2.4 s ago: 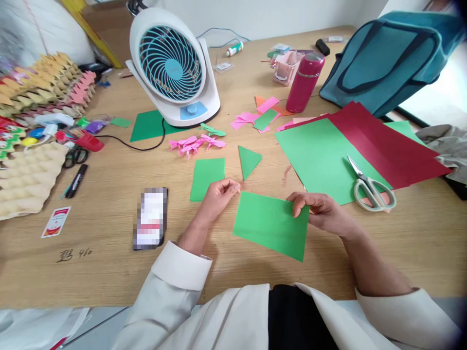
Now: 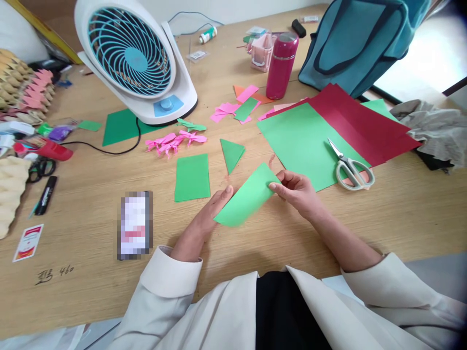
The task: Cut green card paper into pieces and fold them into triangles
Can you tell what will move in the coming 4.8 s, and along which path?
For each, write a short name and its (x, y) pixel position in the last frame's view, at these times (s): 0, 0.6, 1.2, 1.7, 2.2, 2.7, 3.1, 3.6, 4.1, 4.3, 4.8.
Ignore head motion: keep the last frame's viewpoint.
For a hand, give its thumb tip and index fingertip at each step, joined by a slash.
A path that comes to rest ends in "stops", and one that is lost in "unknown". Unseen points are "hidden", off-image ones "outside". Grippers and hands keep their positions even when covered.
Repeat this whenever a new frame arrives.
green card paper piece: (247, 196) (252, 196) (259, 205) (252, 182) (255, 207) (255, 218) (247, 216) (246, 216) (245, 217) (246, 219) (247, 213)
left hand: (235, 187)/(251, 203) (249, 198)/(245, 193) (250, 208)/(241, 210) (239, 190)/(233, 180) (232, 185)/(230, 174) (247, 201)/(250, 197) (238, 198)/(247, 200) (238, 199)/(248, 199) (247, 201)/(256, 205) (255, 206)/(253, 208) (249, 199)/(246, 206)
right hand: (269, 185)/(277, 190) (268, 185)/(268, 169) (271, 188)/(272, 182) (271, 183)/(271, 165) (270, 197)/(261, 180) (265, 205)/(259, 199) (272, 204)/(261, 201) (268, 220)/(258, 217) (261, 215)/(265, 210) (258, 211)/(264, 207) (266, 199)/(273, 200)

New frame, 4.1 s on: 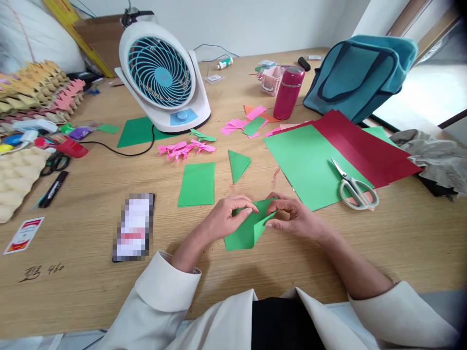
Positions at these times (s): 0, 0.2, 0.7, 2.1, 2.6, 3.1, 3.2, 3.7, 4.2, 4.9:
green card paper piece: (249, 227) (250, 228) (251, 222) (255, 213) (257, 211) (259, 211) (259, 211) (260, 212) (258, 212) (250, 214)
left hand: (252, 210)/(260, 215) (260, 215)/(257, 218) (253, 209)/(250, 215) (251, 207)/(249, 210) (251, 209)/(250, 214) (252, 213)/(251, 216) (252, 213)/(251, 216) (253, 213)/(252, 216) (250, 209)/(250, 214) (246, 203)/(243, 207)
right hand: (265, 225)/(269, 221) (262, 220)/(268, 218) (270, 209)/(277, 211) (275, 198)/(273, 193) (279, 194)/(276, 192) (281, 192)/(279, 192) (281, 192)/(279, 193) (282, 191)/(281, 193) (282, 190)/(281, 194) (276, 202)/(274, 204)

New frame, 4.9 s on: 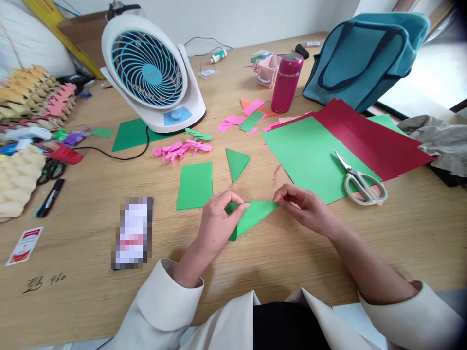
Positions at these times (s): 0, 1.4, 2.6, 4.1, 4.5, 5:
green card paper piece: (250, 216) (248, 226) (238, 220) stops
left hand: (246, 204)/(242, 209) (244, 213)/(246, 212) (268, 242)/(264, 218) (274, 250)/(273, 219) (275, 250)/(273, 219) (278, 254)/(272, 220)
right hand: (277, 202)/(275, 204) (285, 214)/(268, 217) (281, 223)/(266, 221) (286, 249)/(274, 224) (280, 247)/(273, 221) (278, 248)/(275, 222)

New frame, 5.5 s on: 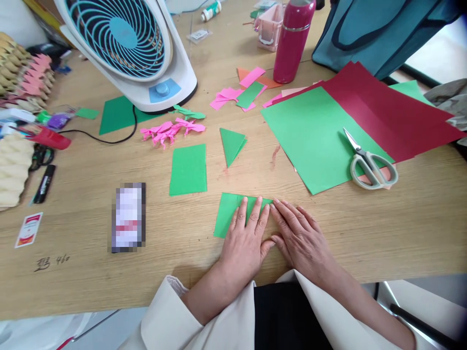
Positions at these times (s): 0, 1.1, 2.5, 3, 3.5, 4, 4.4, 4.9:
green card paper piece: (233, 208) (247, 209) (247, 209) (248, 209) (248, 205) (235, 210) stops
left hand: (274, 240)/(268, 206) (259, 227)/(249, 199) (239, 210)/(240, 210) (239, 211)/(241, 211) (252, 219)/(254, 208) (270, 246)/(267, 211) (280, 253)/(265, 209) (281, 253)/(264, 209)

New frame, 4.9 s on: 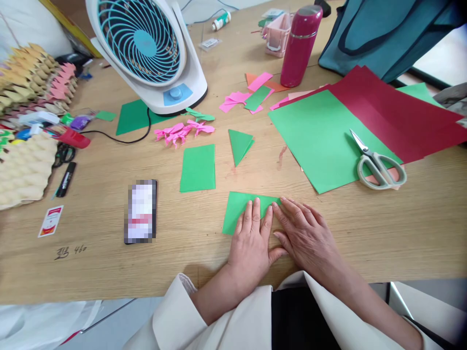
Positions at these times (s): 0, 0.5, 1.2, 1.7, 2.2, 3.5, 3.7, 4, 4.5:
green card paper piece: (242, 207) (243, 207) (247, 207) (247, 209) (252, 209) (261, 199) (259, 205) (276, 214) (276, 215)
left hand: (287, 250)/(271, 207) (289, 247)/(270, 207) (279, 256)/(255, 216) (268, 260)/(246, 222) (255, 250)/(246, 216) (235, 216)/(228, 201) (245, 211)/(236, 216) (258, 215)/(244, 223) (250, 208)/(247, 218)
right hand: (277, 229)/(274, 206) (277, 229)/(272, 206) (277, 230)/(273, 207) (277, 225)/(283, 200) (278, 222)/(282, 198) (277, 226)/(283, 222) (271, 233)/(278, 229) (270, 237)/(268, 225) (263, 240)/(276, 245)

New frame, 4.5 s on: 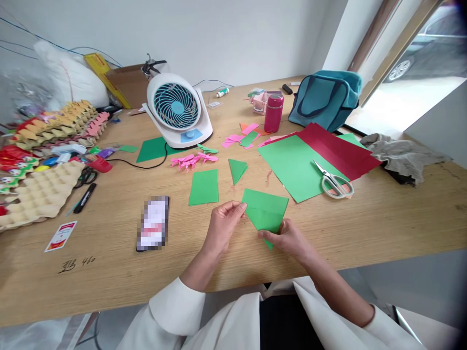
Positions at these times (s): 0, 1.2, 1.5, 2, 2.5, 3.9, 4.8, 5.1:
green card paper piece: (266, 212) (266, 195) (261, 192) (249, 196) (248, 193) (239, 209) stops
white-handled scissors: (333, 182) (333, 182) (333, 182) (330, 180) hidden (281, 255) stops
left hand: (247, 204)/(246, 214) (255, 193)/(251, 192) (251, 191)/(243, 190) (239, 193)/(241, 193) (240, 195)/(243, 186) (234, 214)/(240, 196) stops
right hand: (259, 234)/(268, 240) (258, 227)/(267, 236) (258, 233)/(265, 239) (330, 183)/(335, 180) unknown

